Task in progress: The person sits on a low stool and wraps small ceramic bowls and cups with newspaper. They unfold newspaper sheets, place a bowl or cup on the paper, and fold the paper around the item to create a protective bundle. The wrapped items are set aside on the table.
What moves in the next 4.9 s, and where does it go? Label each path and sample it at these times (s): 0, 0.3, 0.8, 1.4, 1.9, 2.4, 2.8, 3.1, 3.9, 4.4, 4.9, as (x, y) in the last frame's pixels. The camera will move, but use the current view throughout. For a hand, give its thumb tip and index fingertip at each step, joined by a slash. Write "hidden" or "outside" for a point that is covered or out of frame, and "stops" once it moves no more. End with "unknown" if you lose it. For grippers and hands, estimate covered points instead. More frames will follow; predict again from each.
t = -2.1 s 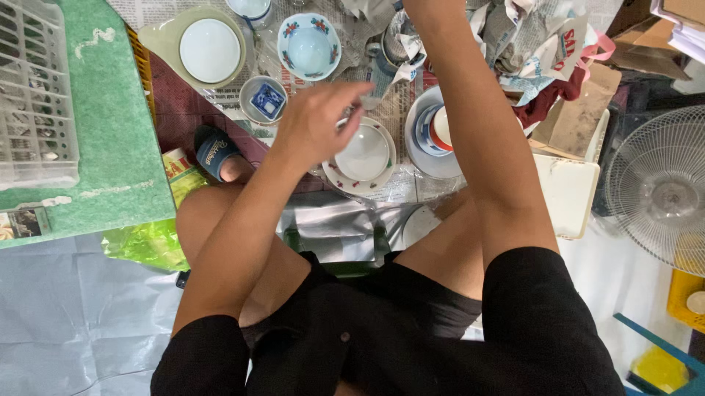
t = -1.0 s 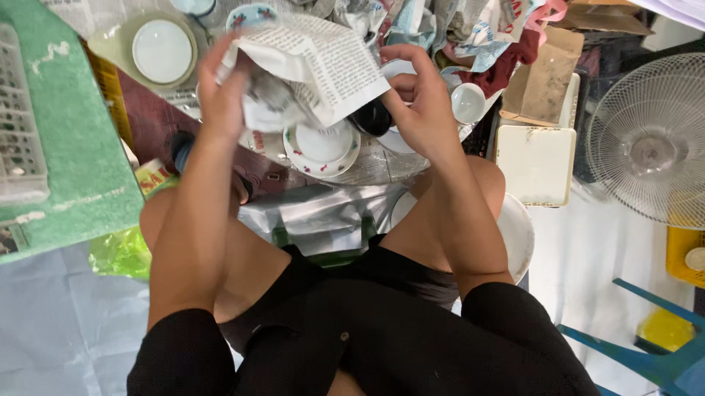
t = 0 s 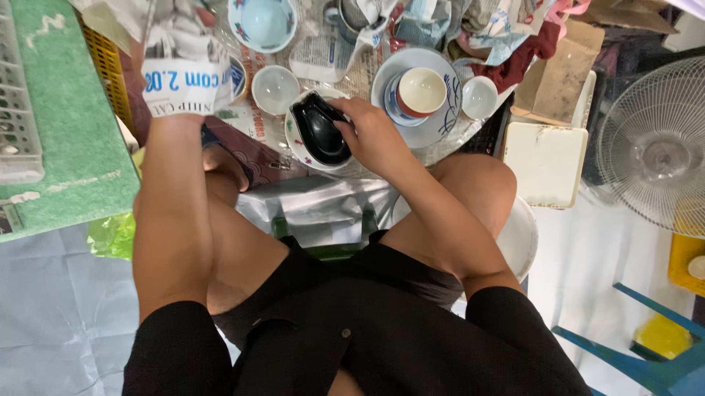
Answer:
black-and-white newspaper sheet with blue headlines: (185, 64) (228, 56) (249, 55) (258, 49) (252, 48) (409, 61) (387, 80) (358, 102) (347, 126) (369, 129) (382, 126)
left hand: (150, 8)/(183, 17) (201, 11)/outside (219, 19)/outside (227, 23)/(233, 3) (234, 22)/(239, 4) (325, 88)/(324, 69) (319, 101)/(321, 73) (299, 62)/(296, 50) (296, 70)/(279, 61) (297, 59)/(268, 47) (315, 80)/(287, 79)
right hand: (338, 125)/(330, 103) (339, 123)/(333, 101) (339, 123)/(337, 100) (337, 125)/(338, 96) (342, 105)/(348, 73) (416, 100)/(422, 75) (455, 67)/(474, 42) (422, 68)/(420, 56) (419, 72)/(425, 56) (451, 56)/(443, 56) (474, 51)/(469, 47)

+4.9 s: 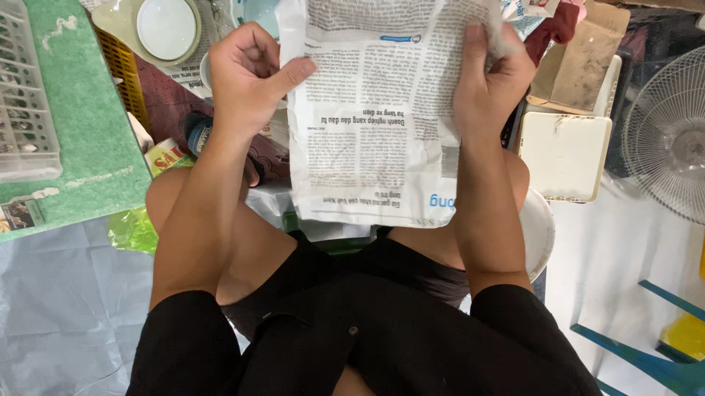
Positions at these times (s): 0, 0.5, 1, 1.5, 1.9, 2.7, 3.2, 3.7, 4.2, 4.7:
black-and-white newspaper sheet with blue headlines: (380, 112) (361, 97) (350, 96) (363, 105) (339, 104) (338, 119) (328, 98) (343, 146) (323, 119) (315, 126)
left hand: (309, 65)/(281, 65) (286, 44)/(289, 42) (261, 42)/(262, 21) (244, 46)/(249, 62) (208, 64)/(240, 54) (250, 48)/(253, 36) (247, 40)/(232, 18) (325, 103)/(320, 90) (307, 133)/(310, 129) (297, 104)/(285, 94)
right hand: (478, 28)/(473, 23) (438, 54)/(445, 37) (431, 65)/(441, 42) (445, 55)/(461, 46) (448, 48)/(439, 54) (423, 86)/(423, 49) (418, 74)/(443, 62) (366, 110)/(372, 61) (362, 144)/(369, 138) (372, 116)/(372, 99)

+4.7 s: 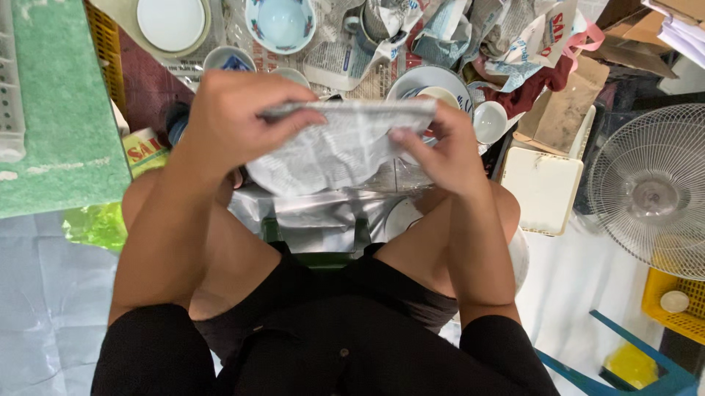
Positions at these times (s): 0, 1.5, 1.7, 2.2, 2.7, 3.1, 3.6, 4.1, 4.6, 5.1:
black-and-white newspaper sheet with blue headlines: (336, 141) (384, 166) (390, 159) (368, 195) (358, 117) (422, 215) (363, 114) (365, 129) (347, 103) (331, 122)
left hand: (324, 118)/(314, 106) (354, 145)/(347, 136) (346, 140)/(339, 138) (358, 163)/(352, 151) (331, 100)/(322, 94) (401, 206)/(404, 182) (350, 127)/(344, 110) (284, 101)/(317, 104) (277, 86)/(313, 41) (317, 98)/(313, 87)
right hand: (391, 136)/(393, 119) (444, 86)/(442, 87) (469, 79)/(464, 82) (411, 108)/(414, 101) (416, 106)/(422, 94) (505, 134)/(458, 113) (411, 137)/(403, 104) (405, 103)/(402, 84) (381, 107)/(388, 93) (372, 131)/(378, 115)

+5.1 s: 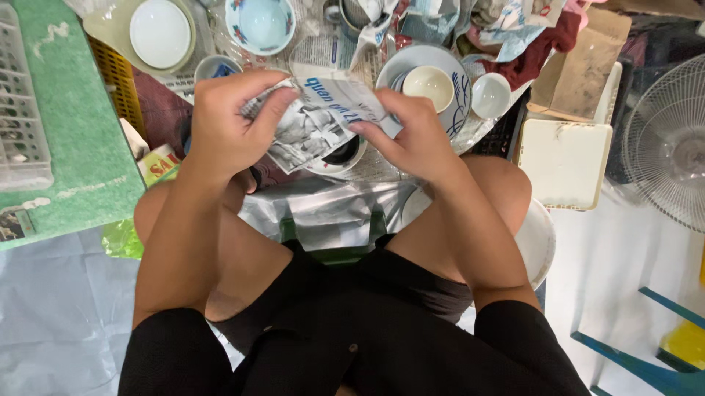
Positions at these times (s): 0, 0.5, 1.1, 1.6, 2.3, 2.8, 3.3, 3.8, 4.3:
black-and-white newspaper sheet with blue headlines: (314, 119) (346, 96) (344, 123) (339, 103) (337, 109) (347, 117) (344, 111) (345, 122) (339, 112)
left hand: (296, 96)/(290, 85) (305, 84)/(304, 73) (292, 111)/(322, 115) (278, 97)/(297, 75) (314, 91)/(315, 75) (316, 111)/(320, 100) (334, 126)/(330, 114) (307, 115)/(319, 128) (323, 96)/(322, 81)
right hand: (358, 123)/(362, 106) (367, 117)/(372, 69) (373, 104)/(376, 101) (355, 105)/(358, 75) (370, 92)/(352, 73) (382, 80)/(371, 73) (366, 131)/(370, 87) (389, 117)/(363, 101) (350, 115)/(348, 90)

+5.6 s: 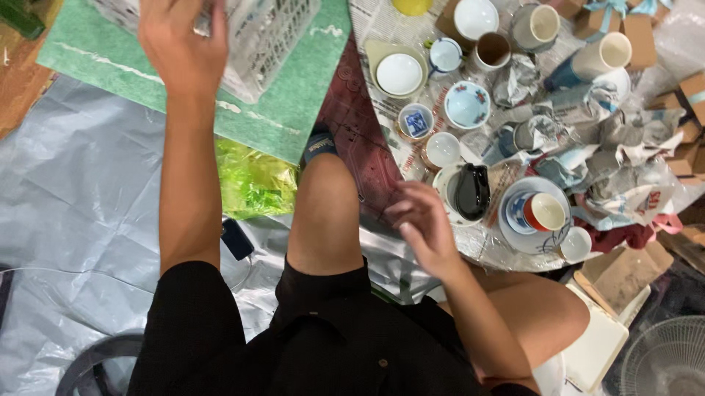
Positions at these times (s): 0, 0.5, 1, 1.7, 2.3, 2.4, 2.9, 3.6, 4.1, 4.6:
newspaper sheet with green color photo: (535, 133) (535, 133) (535, 133) (535, 133) (521, 124) (523, 124) (541, 124) (520, 151) (519, 162) (528, 156)
right hand: (402, 226)/(408, 192) (362, 244)/(363, 214) (408, 230)/(401, 213) (502, 148)/(504, 141) (497, 141)/(494, 137) (500, 140)/(496, 135) (528, 132)/(528, 126) (469, 201)/(472, 191) (450, 197)/(485, 176) (498, 186)/(517, 180)

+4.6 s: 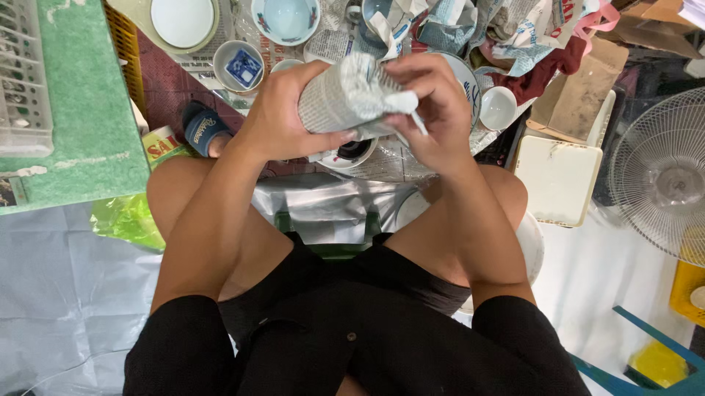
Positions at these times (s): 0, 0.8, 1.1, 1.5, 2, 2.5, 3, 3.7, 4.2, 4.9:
newspaper sheet with green color photo: (347, 95) (394, 102) (418, 110) (462, 107) (506, 84) (460, 36) (437, 22) (323, 36) (324, 68) (339, 122)
pink ceramic cup: hidden hidden (345, 105) (337, 99) (317, 64) outside outside stops
left hand: (347, 139)/(344, 85) (339, 108)/(365, 87) (336, 101)/(363, 99) (319, 87)/(350, 82) (292, 56)/(322, 39) (296, 2)/outside (306, 20)/outside (252, 29)/(251, 16) (314, 84)/(308, 48) (276, 40)/(276, 12)
right hand: (379, 115)/(396, 96) (458, 84)/(456, 86) (501, 99)/(495, 99) (579, 96)/(558, 87) (661, 103)/(656, 58) (597, 75)/(601, 40) (571, 65)/(567, 44) (447, 67)/(447, 53) (372, 97)/(438, 21) (418, 76)/(417, 76)

